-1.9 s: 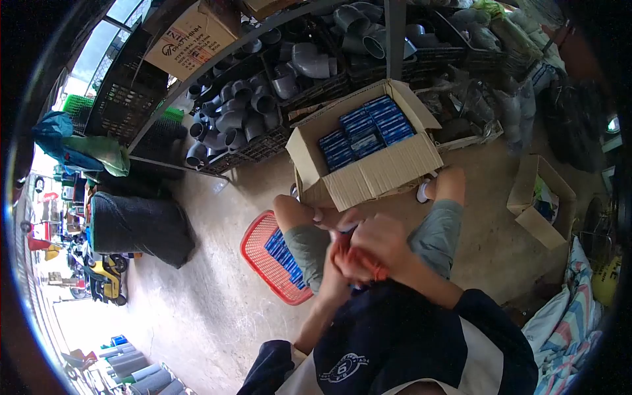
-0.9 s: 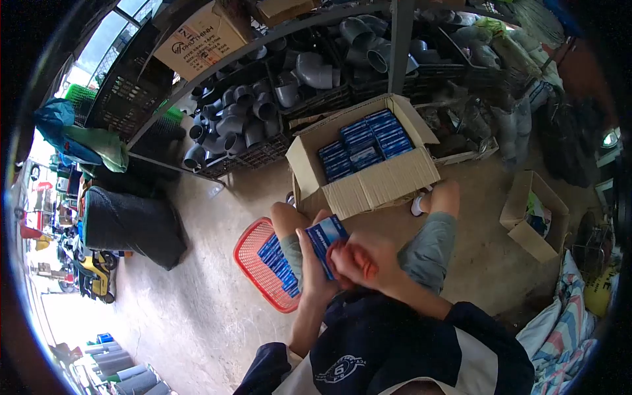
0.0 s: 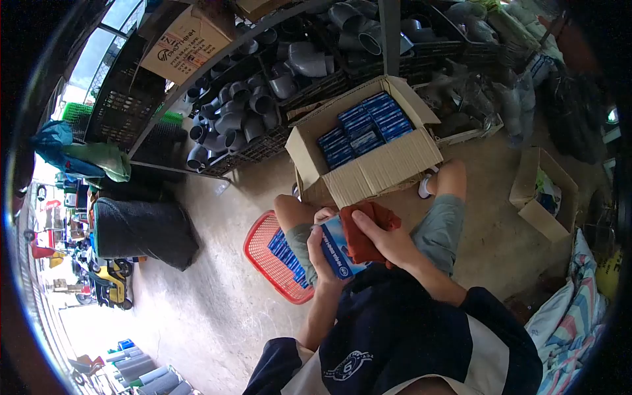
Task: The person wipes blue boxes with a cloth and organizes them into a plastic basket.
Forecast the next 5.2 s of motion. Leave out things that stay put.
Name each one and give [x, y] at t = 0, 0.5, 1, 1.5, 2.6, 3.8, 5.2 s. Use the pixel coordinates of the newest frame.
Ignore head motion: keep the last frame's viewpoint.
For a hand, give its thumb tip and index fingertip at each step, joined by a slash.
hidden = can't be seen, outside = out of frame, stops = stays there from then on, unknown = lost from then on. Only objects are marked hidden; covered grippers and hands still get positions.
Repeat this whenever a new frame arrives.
red-orange cloth: [368, 230] [367, 245] [363, 253] [361, 232] [398, 250] [382, 229] [347, 261]
small blue box: [342, 247] [318, 231] [312, 211] [356, 266] [294, 266] hidden hidden
left hand: [311, 225]/[331, 213] [284, 221]/[309, 203] [320, 209]/[275, 207] [361, 277]/[348, 243] [299, 270]/[295, 261] [363, 135]/[359, 117] [327, 250]/[331, 240]
right hand: [356, 213]/[353, 218] [351, 237]/[348, 236] [361, 228]/[350, 235] [342, 229]/[345, 221] [385, 241]/[400, 237] [374, 222]/[379, 221] [331, 251]/[343, 251]

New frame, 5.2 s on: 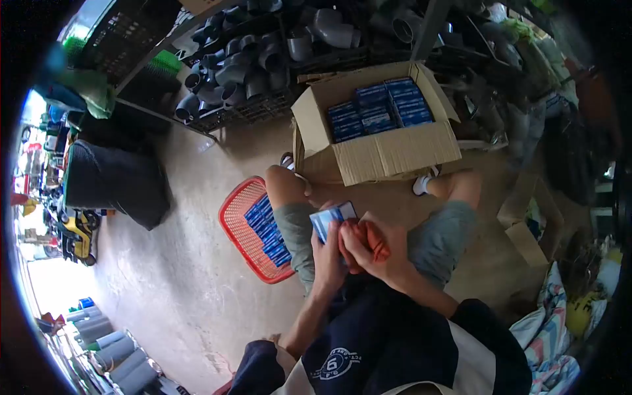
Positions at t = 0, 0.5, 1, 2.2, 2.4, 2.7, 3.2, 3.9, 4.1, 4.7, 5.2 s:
red-orange cloth: [363, 244] [382, 228] [366, 256] [365, 264] [374, 230] [378, 230] [364, 265] [387, 226] [389, 221] [398, 224] [393, 232]
small blue box: [334, 222] [351, 249] [319, 232] [352, 216] [369, 269] [379, 268] [348, 217] [342, 224] [345, 220] [369, 243] [348, 218]
left hand: [335, 227]/[338, 217] [354, 236]/[348, 218] [306, 225]/[321, 211] [323, 194]/[349, 180] [337, 243]/[330, 226] [338, 217]/[355, 207] [324, 204]/[347, 193] [300, 204]/[338, 184] [305, 202]/[328, 187] [353, 207]/[352, 192] [323, 198]/[329, 188]
right hand: [347, 229]/[359, 232] [359, 220]/[370, 219] [353, 242]/[356, 230] [362, 262]/[369, 252] [368, 230]/[372, 219] [370, 235]/[373, 222] [359, 260]/[370, 248] [375, 206]/[366, 208] [379, 201]/[373, 208] [381, 214]/[388, 207] [381, 217]/[381, 210]

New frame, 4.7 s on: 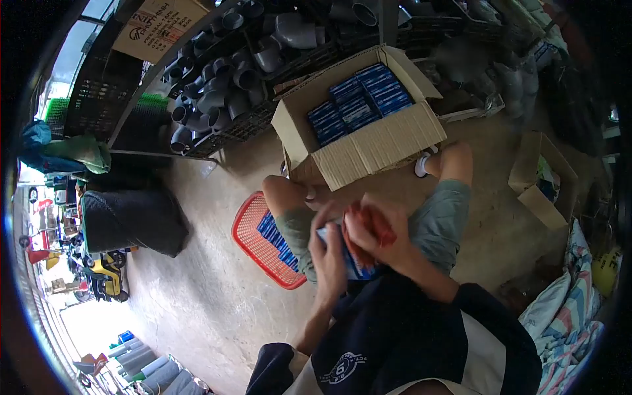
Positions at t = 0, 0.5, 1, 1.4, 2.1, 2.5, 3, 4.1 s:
red-orange cloth: [368, 232] [364, 241] [360, 247] [347, 262] [367, 235] [371, 240] [378, 249] [385, 231]
small blue box: [348, 252] [328, 229] [336, 220] [318, 223] [325, 210] [320, 222] [358, 221] [261, 236]
left hand: [324, 221]/[326, 205] [298, 216]/[306, 202] [306, 217]/[332, 196] [290, 217]/[317, 198] [331, 216]/[319, 201] [321, 225]/[309, 212] [375, 256]/[333, 200] [264, 236]/[258, 234]
right hand: [348, 226]/[356, 217] [348, 229]/[349, 221] [345, 241]/[356, 232] [335, 247]/[347, 240] [364, 219]/[357, 219] [358, 224]/[358, 213] [364, 237]/[369, 226] [375, 224]/[385, 225]

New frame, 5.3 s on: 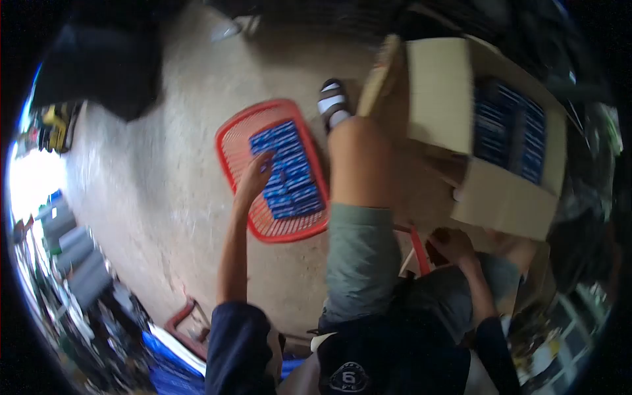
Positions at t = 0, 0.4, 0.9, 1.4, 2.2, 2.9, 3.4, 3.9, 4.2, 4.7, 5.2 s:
red-orange cloth: [437, 247] [427, 252] [435, 252] [504, 305] [481, 340] [490, 333] [480, 354] [495, 337] [490, 344] [510, 328] [507, 339]
small blue box: hidden hidden [506, 106] [458, 291] [443, 349] [478, 346] [479, 326] [454, 346] [457, 350] [478, 330] [468, 350]
left hand: [271, 166]/[272, 154] [524, 186]/[535, 173] [500, 114]/[509, 90] [451, 293]/[474, 262] [459, 336]/[459, 321] [486, 348]/[491, 309] [476, 342]/[484, 304] [475, 318]/[478, 297] [482, 325]/[486, 292] [488, 324]/[495, 283] [492, 322]/[484, 310]
right hand: [430, 236]/[435, 238] [429, 239]/[430, 242] [440, 246]/[438, 242] [510, 299]/[496, 297] [479, 342]/[488, 317] [499, 326]/[487, 314] [486, 350]/[492, 330] [487, 346]/[493, 333] [491, 342]/[497, 330] [515, 321]/[507, 320] [510, 337]/[511, 327]

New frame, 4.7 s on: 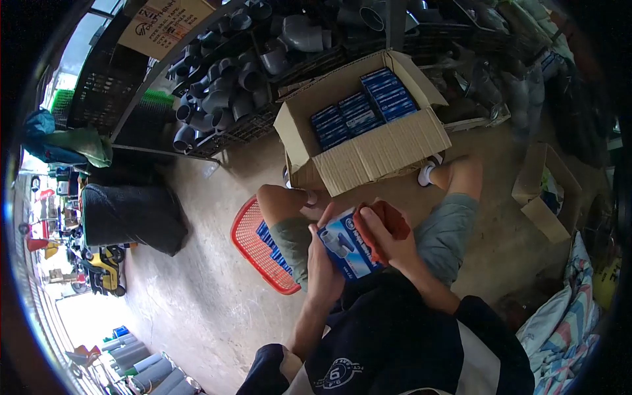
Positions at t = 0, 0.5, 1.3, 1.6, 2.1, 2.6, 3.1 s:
red-orange cloth: [382, 227] [385, 237] [370, 269] [360, 258] [352, 260] [375, 227] [379, 218]
small blue box: [349, 244] [371, 270] [353, 231] [351, 281] [332, 228] [338, 231] [316, 233]
left hand: [306, 226]/[331, 206] [339, 229]/[361, 231] [322, 215]/[350, 206] [319, 226]/[349, 220] [303, 216]/[331, 209] [305, 221]/[336, 211] [279, 228]/[309, 210]
right hand: [362, 216]/[362, 222] [369, 231]/[377, 226] [357, 265]/[372, 255] [348, 252]/[363, 239] [338, 258]/[352, 249] [351, 227]/[362, 221] [366, 216]/[379, 215]

